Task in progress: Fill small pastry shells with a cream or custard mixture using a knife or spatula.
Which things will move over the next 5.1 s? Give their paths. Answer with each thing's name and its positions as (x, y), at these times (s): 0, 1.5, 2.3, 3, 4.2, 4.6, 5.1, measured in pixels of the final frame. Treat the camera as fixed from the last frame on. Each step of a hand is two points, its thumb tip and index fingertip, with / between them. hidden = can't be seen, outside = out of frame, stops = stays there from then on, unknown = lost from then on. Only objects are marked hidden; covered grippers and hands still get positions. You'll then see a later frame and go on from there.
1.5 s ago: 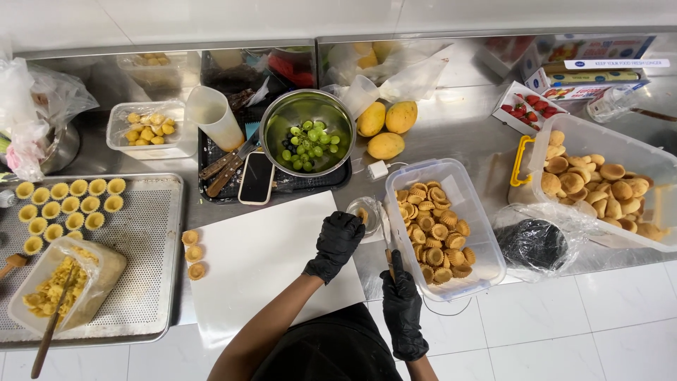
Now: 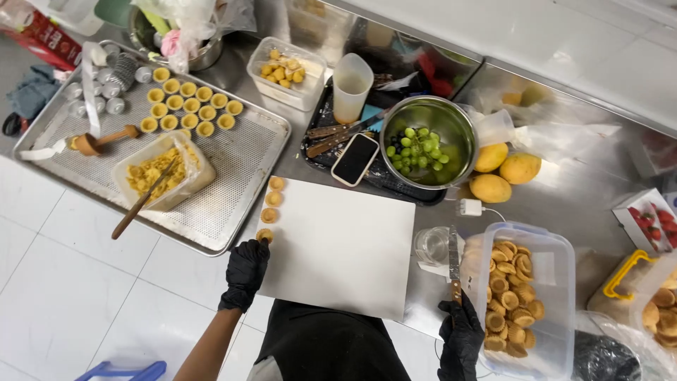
wooden-handled metal spatula: (455, 273) (460, 271) (459, 268) (463, 272) (460, 272) (453, 271) (444, 284)
left hand: (268, 246)/(259, 253) (265, 214)/(259, 209) (270, 201)/(269, 208) (274, 201)/(266, 202) (272, 189)/(267, 186) (291, 226)/(275, 195) (403, 233)/(415, 214)
right hand: (452, 307)/(453, 292) (461, 299)/(463, 285) (459, 296)/(461, 284) (463, 301)/(465, 289) (461, 303)/(464, 291) (453, 301)/(455, 289) (441, 321)/(446, 306)

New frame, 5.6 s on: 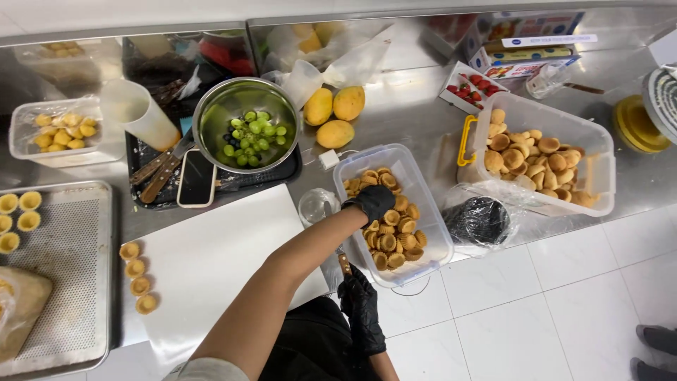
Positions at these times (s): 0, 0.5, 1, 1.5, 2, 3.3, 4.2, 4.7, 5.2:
wooden-handled metal spatula: (343, 259) (345, 246) (346, 239) (333, 235) (336, 237) (326, 227) (324, 234) (339, 269) (338, 248)
small baked tart shell: hidden (357, 174) (308, 196) (316, 200) (327, 196) (165, 312) (148, 317) (154, 319) (154, 319)
left hand: (383, 203)/(384, 202) (347, 174)/(352, 168) (295, 194)/(304, 196) (308, 197)/(314, 201) (312, 195)/(317, 198) (170, 326)/(164, 330) (158, 323)/(147, 330) (378, 219)/(372, 216) (368, 177)/(362, 176)
right hand: (348, 282)/(346, 265) (352, 268)/(340, 257) (356, 253)/(332, 247) (345, 261)/(335, 253) (346, 260)/(340, 263) (337, 250)/(330, 246) (335, 256)/(327, 253) (338, 271)/(330, 265) (343, 267)/(325, 256)

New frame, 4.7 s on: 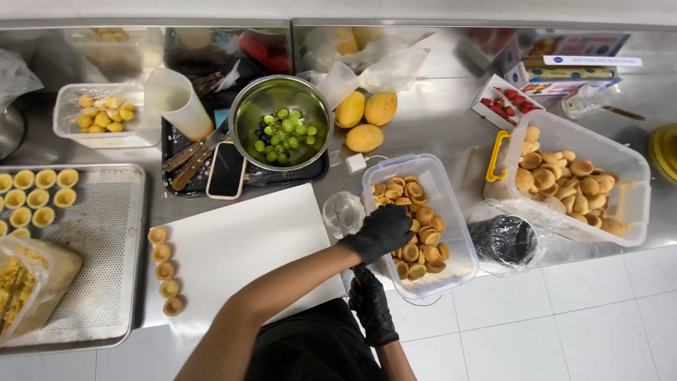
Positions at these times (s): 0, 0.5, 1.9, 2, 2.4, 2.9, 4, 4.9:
wooden-handled metal spatula: (357, 275) (360, 255) (349, 238) (349, 233) (340, 231) (337, 231) (358, 245) (362, 235)
small baked tart shell: hidden (402, 179) (340, 227) (313, 246) (177, 326) stops
left hand: (401, 229)/(395, 225) (399, 188)/(392, 185) (330, 245)/(334, 232) (307, 260)/(301, 263) (186, 333)/(186, 347) (173, 337)/(171, 347) (427, 212)/(431, 208) (314, 192)/(326, 188)
right hand: (356, 277)/(348, 270) (364, 274)/(346, 261) (358, 260)/(343, 256) (358, 258)/(343, 255) (352, 253)/(338, 251) (344, 264)/(336, 252) (354, 288)/(354, 277) (373, 258)/(361, 245)

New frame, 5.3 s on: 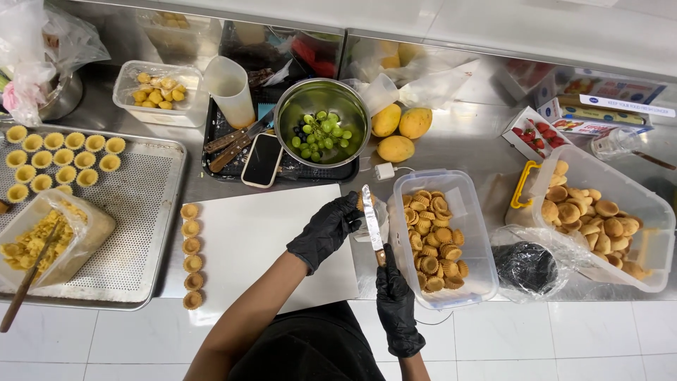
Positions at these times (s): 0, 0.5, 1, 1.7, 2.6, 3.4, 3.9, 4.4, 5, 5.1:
wooden-handled metal spatula: (374, 233) (369, 233) (362, 243) (324, 259) (348, 253) (369, 264) (374, 307) (383, 309) (397, 268) (391, 260)
small baked tart shell: (363, 201) (350, 203) (318, 220) (189, 321) (189, 316) (194, 322) stops
small baked tart shell: hidden hidden hidden hidden hidden hidden hidden hidden (368, 197) (352, 211)
left hand: (351, 195)/(360, 201) (337, 198)/(345, 204) (302, 226)/(311, 223) (199, 342)/(186, 324) (181, 320)/(189, 313) (219, 280)/(208, 266) (446, 245)/(454, 238) (452, 263)/(457, 252) (359, 206)/(366, 196) (341, 216)/(350, 208)
right hand: (381, 273)/(386, 254) (376, 273)/(381, 255) (373, 268)/(354, 259) (345, 272)/(325, 286) (366, 272)/(343, 278) (384, 288)/(362, 287) (382, 338)/(379, 319) (391, 350)/(386, 326) (413, 289)/(386, 280) (410, 286)/(383, 278)

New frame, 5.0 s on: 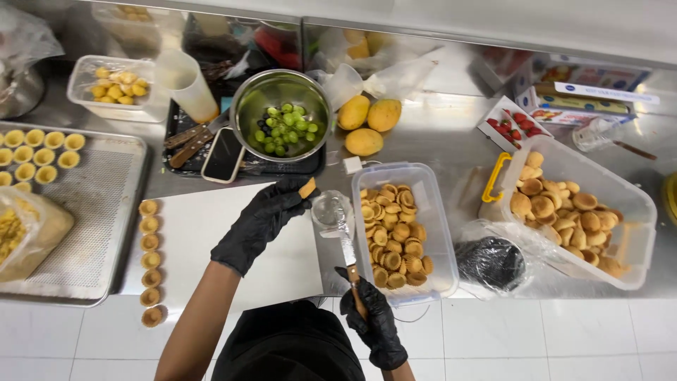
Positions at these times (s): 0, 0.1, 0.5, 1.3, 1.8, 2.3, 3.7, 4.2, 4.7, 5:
wooden-handled metal spatula: (350, 260) (342, 252) (328, 254) (364, 253) (341, 261) (319, 253) hidden hidden (341, 289) (343, 287)
small baked tart shell: (307, 188) (294, 203) (299, 205) (246, 199) (163, 204) (172, 203) stops
left hand: (300, 198)/(311, 187) (283, 209)/(297, 200) (284, 211)/(297, 208) (232, 208)/(242, 206) (174, 210)/(170, 204) (180, 212)/(172, 202) (405, 217)/(405, 215) (401, 210)/(400, 205) (393, 248)/(389, 232) (415, 236)/(405, 228)
right hand: (364, 282)/(340, 273) (359, 279)/(336, 271) (347, 283)/(333, 286) (379, 284)/(370, 290) (355, 285)/(344, 284) (332, 278)/(319, 277) unknown

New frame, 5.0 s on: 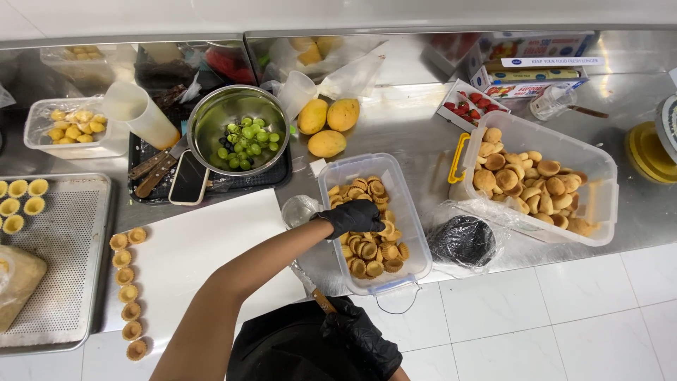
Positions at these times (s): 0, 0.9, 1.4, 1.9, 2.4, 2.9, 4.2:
wooden-handled metal spatula: (315, 291) (307, 226) (315, 245) (320, 252) (328, 252) (324, 246) (321, 273)
small baked tart shell: (385, 228) (231, 218) (261, 221) (292, 212) (298, 208) (224, 225) (141, 253)
left hand: (380, 230)/(370, 224) (225, 229)/(234, 218) (256, 227)/(264, 223) (289, 216)/(294, 214) (291, 215)/(296, 210) (229, 244)/(226, 228) (345, 225)/(351, 218)
right hand: (330, 323)/(326, 306) (313, 244)/(315, 236) (328, 261)/(318, 258) (336, 285)/(330, 276) (334, 277)/(332, 266) (335, 272)/(330, 265) (322, 290)/(321, 274)

